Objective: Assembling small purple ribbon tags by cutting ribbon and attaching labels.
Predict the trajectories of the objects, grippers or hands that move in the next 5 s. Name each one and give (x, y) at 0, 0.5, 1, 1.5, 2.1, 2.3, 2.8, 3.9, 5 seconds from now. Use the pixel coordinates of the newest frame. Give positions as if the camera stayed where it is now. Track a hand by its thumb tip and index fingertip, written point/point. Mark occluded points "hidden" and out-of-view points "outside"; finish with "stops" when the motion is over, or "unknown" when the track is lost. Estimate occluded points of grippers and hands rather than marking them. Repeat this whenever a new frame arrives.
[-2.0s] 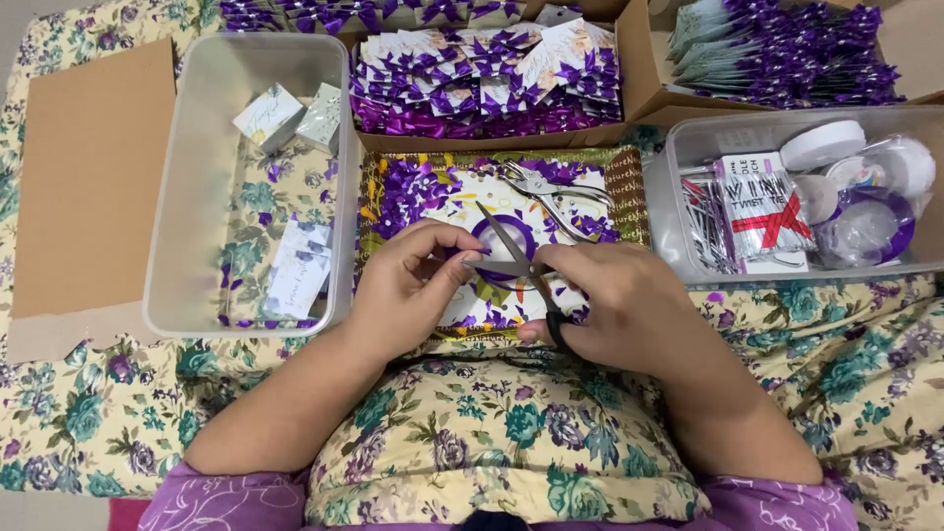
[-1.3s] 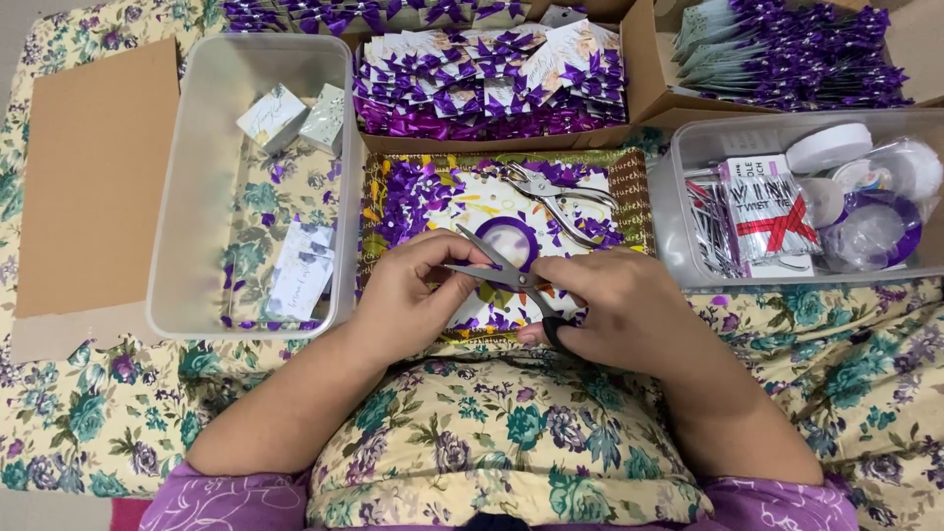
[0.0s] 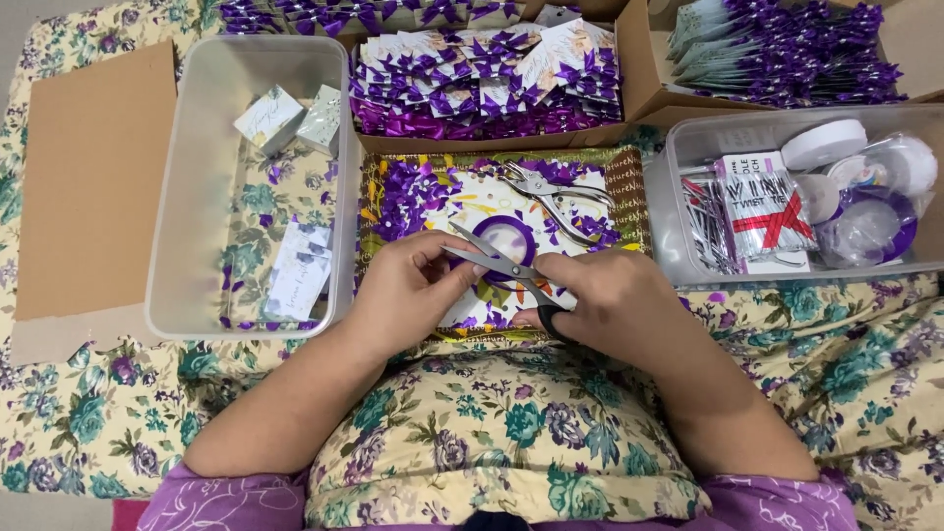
black-handled scissors: (524, 276) (524, 275) (555, 242) (543, 240) (520, 218) stops
short purple ribbon piece: (463, 261) (465, 258) (479, 252) (486, 263) (505, 270) (507, 267) (515, 283) (522, 256) (510, 258)
left hand: (475, 271)/(478, 263) (474, 268)/(477, 261) (474, 258)/(476, 244) (489, 276)/(488, 257) (493, 286)/(492, 261) (490, 276)/(495, 259) (494, 287)/(496, 279) (517, 273)/(514, 256) (506, 274)/(499, 242)
right hand: (530, 318)/(541, 278) (531, 308)/(540, 272) (564, 287)/(581, 258) (564, 287)/(552, 265) (533, 262)/(519, 256) (534, 251)/(525, 251) (536, 283)/(529, 281) (532, 272)/(531, 259) (527, 271)/(532, 242)

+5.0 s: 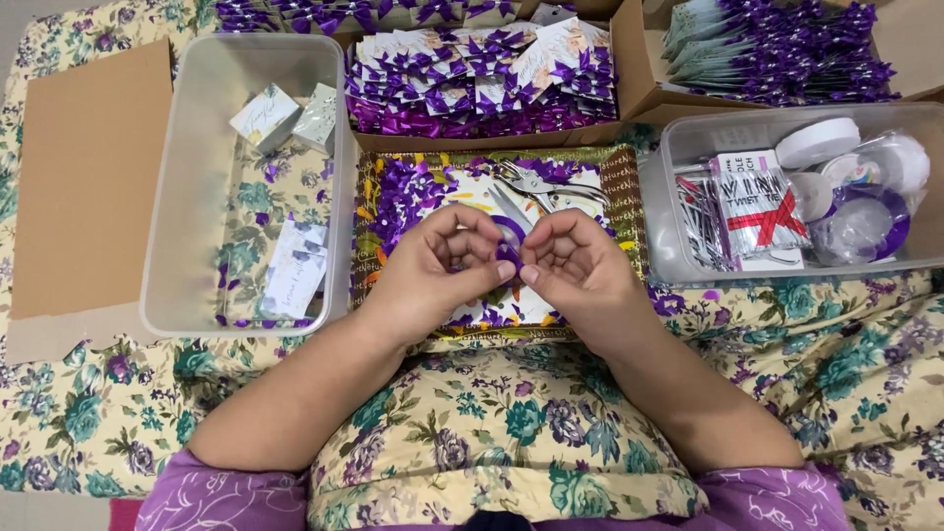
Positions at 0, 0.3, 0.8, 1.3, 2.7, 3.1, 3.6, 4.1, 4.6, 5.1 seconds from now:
silver twist tie: hidden hidden hidden hidden (545, 250) (515, 260) (506, 257) (521, 278) (525, 275) (525, 287)
left hand: (505, 271)/(498, 239) (509, 272)/(498, 231) (506, 267)/(497, 245) (509, 268)/(500, 249) (512, 265)/(500, 243) (506, 259)/(492, 239) (509, 269)/(500, 248) (511, 275)/(509, 256) stops
right hand: (526, 268)/(530, 239) (529, 268)/(531, 240) (533, 270)/(538, 236) (702, 223)/(724, 215) (558, 254)/(552, 248) (532, 277)/(520, 282) (527, 279)/(521, 248) (533, 266)/(527, 257) (534, 259)/(526, 235) (533, 268)/(518, 248)

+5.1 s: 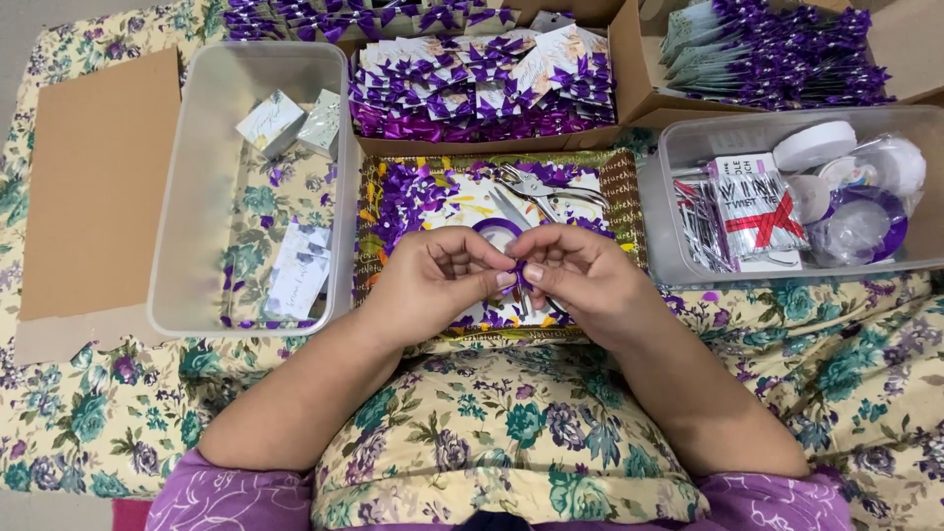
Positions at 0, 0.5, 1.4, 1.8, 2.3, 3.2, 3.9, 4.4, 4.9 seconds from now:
short purple ribbon piece: (521, 271) (511, 272) (507, 262) (509, 261) (507, 257) (500, 254) (484, 248) (495, 248) (486, 248)
silver twist tie: (524, 292) (517, 291) (513, 284) (513, 276) (509, 276) (501, 276) (493, 273) stops
left hand: (504, 282)/(507, 266) (500, 277)/(500, 263) (498, 278)/(489, 255) (496, 275)/(485, 251) (496, 267)/(489, 235) (492, 264)/(484, 215) (483, 254)/(464, 214) (489, 254)/(464, 207) (481, 250)/(446, 197)
right hand: (531, 273)/(516, 253) (532, 272)/(521, 269) (530, 277)/(521, 252) (534, 285)/(525, 286) (518, 290)/(512, 296) (506, 292)/(499, 289) (502, 299)/(496, 295) (502, 282)/(503, 278) (500, 293)/(495, 293)

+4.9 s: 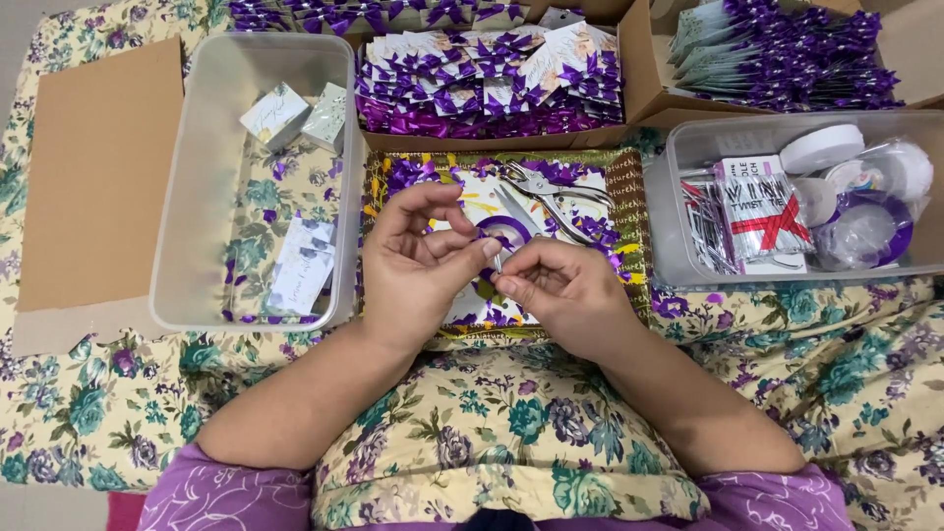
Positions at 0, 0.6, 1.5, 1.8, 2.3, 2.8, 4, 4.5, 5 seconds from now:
short purple ribbon piece: (491, 242) (502, 250) stops
silver twist tie: (497, 261) (511, 263) (512, 275) (514, 279) (524, 292) (532, 293) hidden (516, 264) (519, 267)
left hand: (486, 244)/(452, 189) (498, 261)/(492, 196) (503, 260)/(489, 192) (507, 261)/(490, 208) (500, 258)/(512, 231) (502, 257)/(511, 249) (511, 263)/(503, 255) (502, 256)/(501, 253) (505, 261)/(503, 246)
right hand: (504, 287)/(499, 287) (521, 288)/(521, 284) (524, 262)/(521, 251) (519, 266)/(519, 254) (514, 261)/(513, 250) (514, 256)/(516, 247) (519, 250)/(514, 242) (526, 262)/(525, 246) (530, 260)/(523, 253)

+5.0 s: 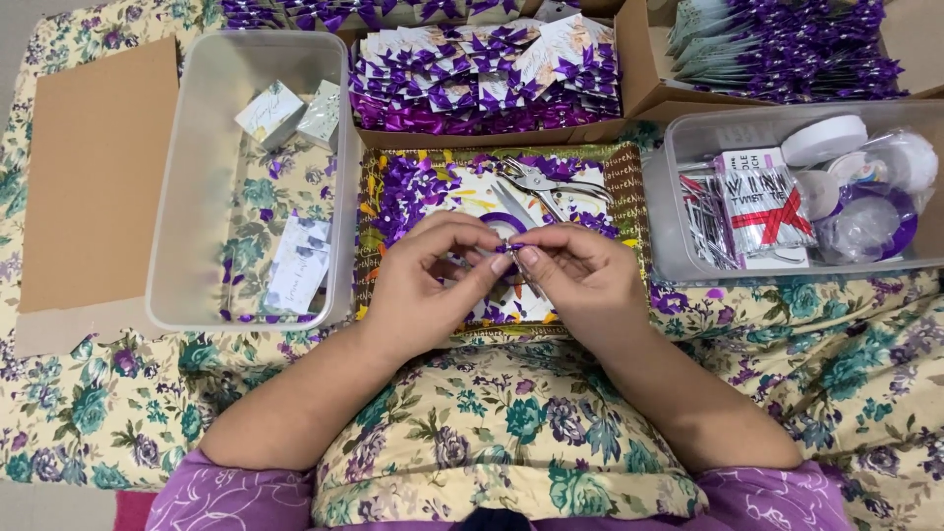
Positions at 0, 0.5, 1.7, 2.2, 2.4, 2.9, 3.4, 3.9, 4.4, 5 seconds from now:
silver twist tie: (516, 265) hidden hidden hidden hidden (509, 256) (528, 290) (514, 276) (500, 263) hidden
left hand: (502, 260)/(499, 245) (501, 261)/(501, 250) (494, 254)/(499, 248) (492, 257)/(499, 259) (497, 261)/(504, 261) (488, 256)/(500, 255) (498, 268)/(503, 257) (494, 262)/(501, 263) (484, 259)/(491, 263) (480, 258)/(485, 260)
right hand: (527, 258)/(520, 252) (521, 254)/(517, 248) (508, 276)/(504, 264) (511, 260)/(511, 249) (514, 261)/(515, 253) (523, 259)/(528, 243) (515, 261)/(516, 253) (517, 264)/(517, 254) (516, 270)/(512, 255) (510, 268)/(500, 268)

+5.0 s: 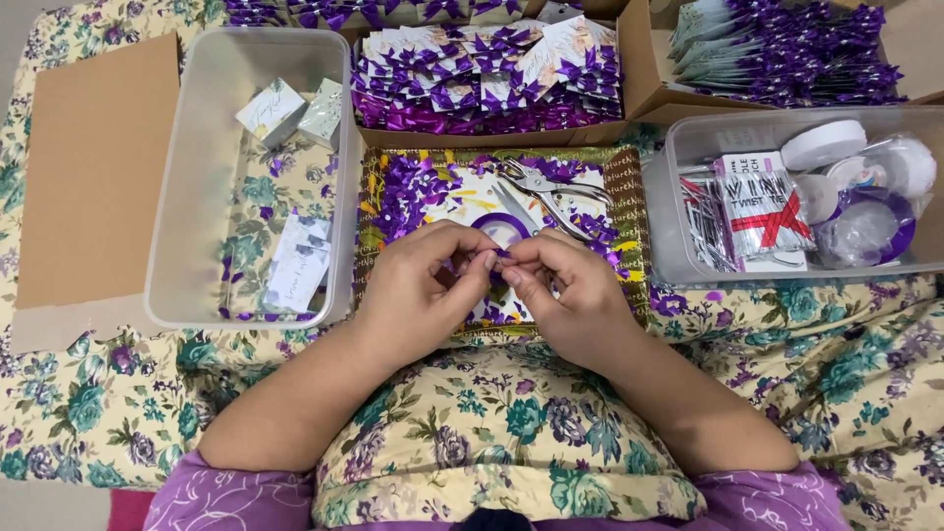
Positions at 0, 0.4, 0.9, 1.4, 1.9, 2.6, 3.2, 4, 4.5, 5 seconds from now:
silver twist tie: hidden hidden hidden (509, 302) (523, 284) (499, 278) (500, 279) (500, 280) (500, 283) hidden
left hand: (482, 256)/(487, 258) (486, 253)/(496, 251) (491, 257)/(496, 254) (490, 260)/(500, 264) (499, 256)/(511, 248) (498, 256)/(503, 220) (496, 260)/(507, 260) (496, 260)/(498, 259) (506, 255)/(508, 255) (498, 265)/(503, 260)
right hand: (511, 266)/(501, 266) (508, 273)/(501, 273) (516, 257)/(519, 237) (520, 266)/(494, 272) (529, 268)/(527, 248) (523, 272)/(519, 254) (520, 264)/(516, 255) (528, 259)/(533, 228) (517, 264)/(528, 235) (512, 280)/(509, 284)

